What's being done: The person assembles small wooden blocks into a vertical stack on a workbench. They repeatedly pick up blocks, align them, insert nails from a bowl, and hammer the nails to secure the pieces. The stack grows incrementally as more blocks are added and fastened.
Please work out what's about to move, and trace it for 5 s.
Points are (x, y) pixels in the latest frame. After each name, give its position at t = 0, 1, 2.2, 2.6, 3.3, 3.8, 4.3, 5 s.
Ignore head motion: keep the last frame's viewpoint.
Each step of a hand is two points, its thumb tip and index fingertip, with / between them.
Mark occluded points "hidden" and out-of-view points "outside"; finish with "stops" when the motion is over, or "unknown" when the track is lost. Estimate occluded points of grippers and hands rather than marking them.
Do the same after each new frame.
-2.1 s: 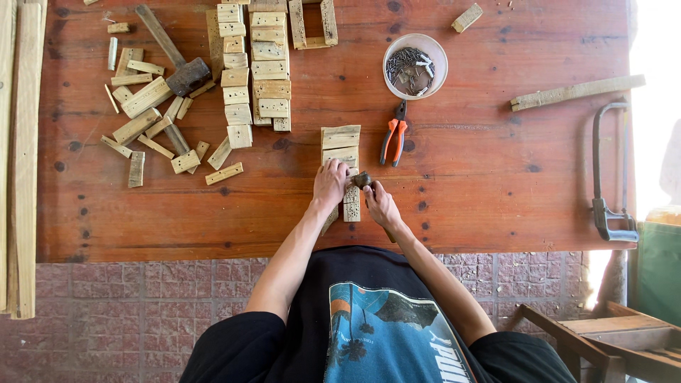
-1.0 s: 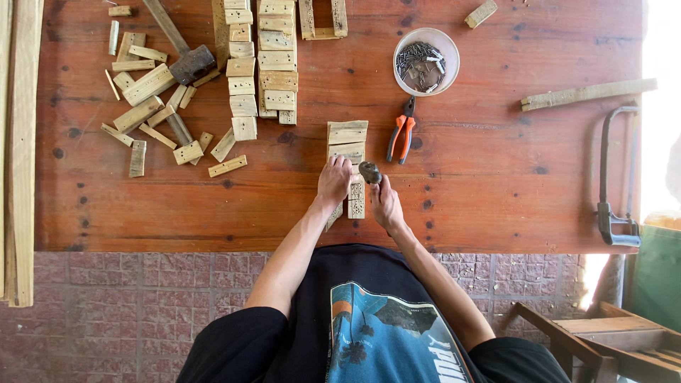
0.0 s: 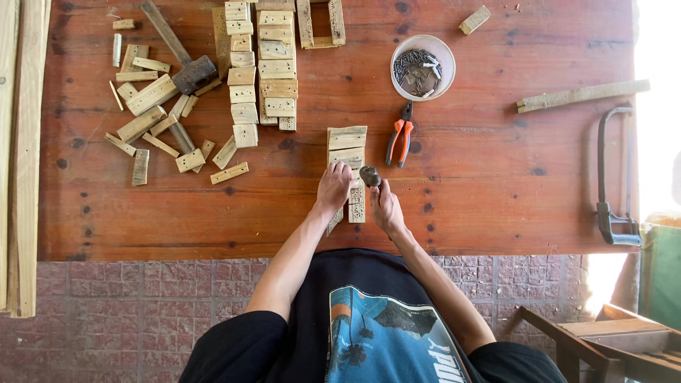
hammer with yellow handle: (380, 201) (391, 204) (399, 201) stops
left hand: (353, 182)/(347, 177) (353, 184)/(347, 179) (378, 162)/(374, 164) (402, 119)/(398, 122) (405, 99)/(402, 104) (403, 104)/(400, 109) (405, 101)/(403, 103) (378, 165)/(378, 161)
right hand: (376, 187)/(374, 189) (386, 192)/(388, 194) (403, 167)/(412, 175) (435, 108)/(440, 110) (421, 86)/(422, 85) (421, 86)/(424, 82) (416, 89)/(417, 88) (377, 157)/(379, 157)

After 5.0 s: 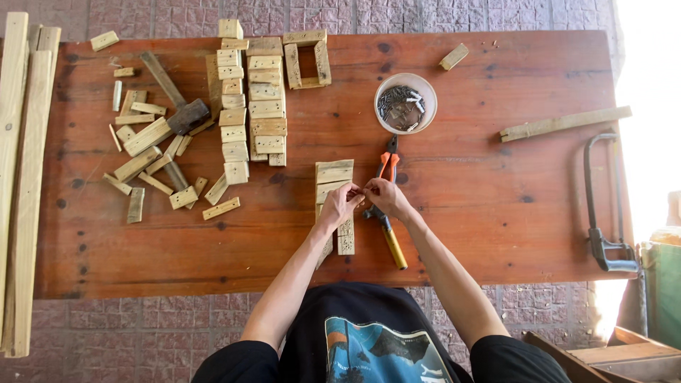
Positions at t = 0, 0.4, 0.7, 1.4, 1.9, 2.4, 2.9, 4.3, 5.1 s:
hammer with yellow handle: (387, 231) (391, 227) (390, 229) (369, 229) (354, 232) (349, 229) stops
small metal nail: (360, 190) (323, 211) (316, 211) (320, 210) (321, 211) (322, 208) hidden hidden hidden
left hand: (363, 198)/(363, 194) (325, 216)/(326, 215) (318, 214)/(318, 212) (322, 215)/(322, 212) (322, 217)/(322, 215) (322, 215)/(323, 211) (323, 215)/(323, 211) (324, 221)/(322, 199) (323, 223)/(321, 200)
right hand: (364, 190)/(366, 189) (369, 218)/(380, 217) (376, 224)/(390, 217) (355, 215)/(360, 216) (341, 217)/(342, 223) (335, 216)/(340, 223) stops

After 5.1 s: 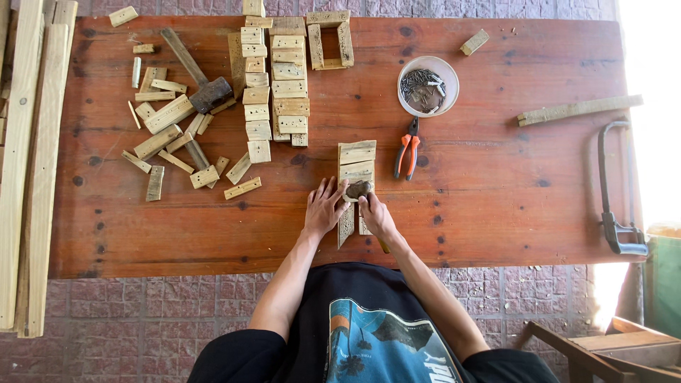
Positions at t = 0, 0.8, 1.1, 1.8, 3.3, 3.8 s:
hammer with yellow handle: (370, 212) (367, 214) (367, 214) (366, 212) (414, 207) (412, 210)
right hand: (362, 197)/(363, 205) (354, 204)/(360, 201) (354, 201)/(360, 202) (354, 201)/(358, 200) (401, 202)/(416, 195) (366, 211)/(382, 196)

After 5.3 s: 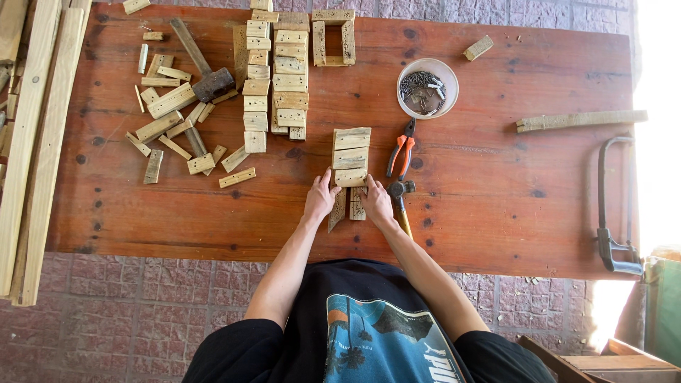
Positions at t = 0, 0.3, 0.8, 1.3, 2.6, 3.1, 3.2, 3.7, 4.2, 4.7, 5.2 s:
small wooden slat: (235, 159) (235, 159) (235, 159) (235, 159) (246, 182) (334, 199) (343, 199) (349, 196) (350, 196) (350, 199) (361, 192)
left hand: (340, 188)/(329, 169) (341, 190)/(329, 174) (324, 196)/(321, 192) (234, 195)/(235, 192) (231, 193)/(227, 177) (316, 209)/(317, 193) (325, 209)/(327, 193) (332, 205)/(332, 192) (335, 204)/(333, 193) (335, 194)/(330, 200) (355, 200)/(359, 191)
right hand: (358, 192)/(368, 177) (359, 196)/(368, 181) (335, 194)/(339, 188) (261, 187)/(267, 182) (261, 196)/(269, 177) (351, 211)/(354, 195) (359, 210)/(363, 195) (366, 206)/(366, 191) (365, 205)/(366, 190) (364, 205)/(367, 202) (354, 204)/(363, 205)

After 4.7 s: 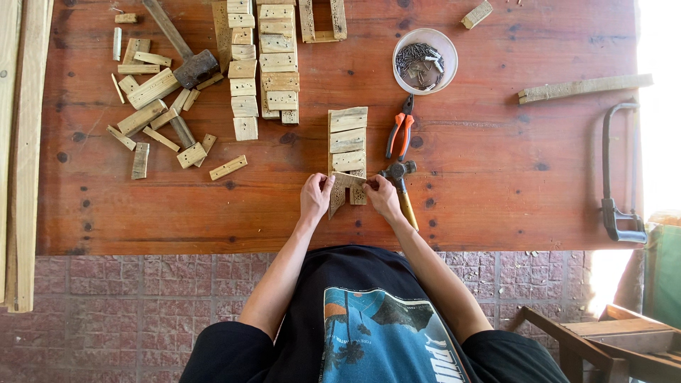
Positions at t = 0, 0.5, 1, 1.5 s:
small wooden slat: (349, 181) (360, 172) (351, 177) (348, 176)
left hand: (334, 176)/(328, 183) (355, 181)/(358, 172) (336, 183)/(333, 187) (335, 184)/(330, 175)

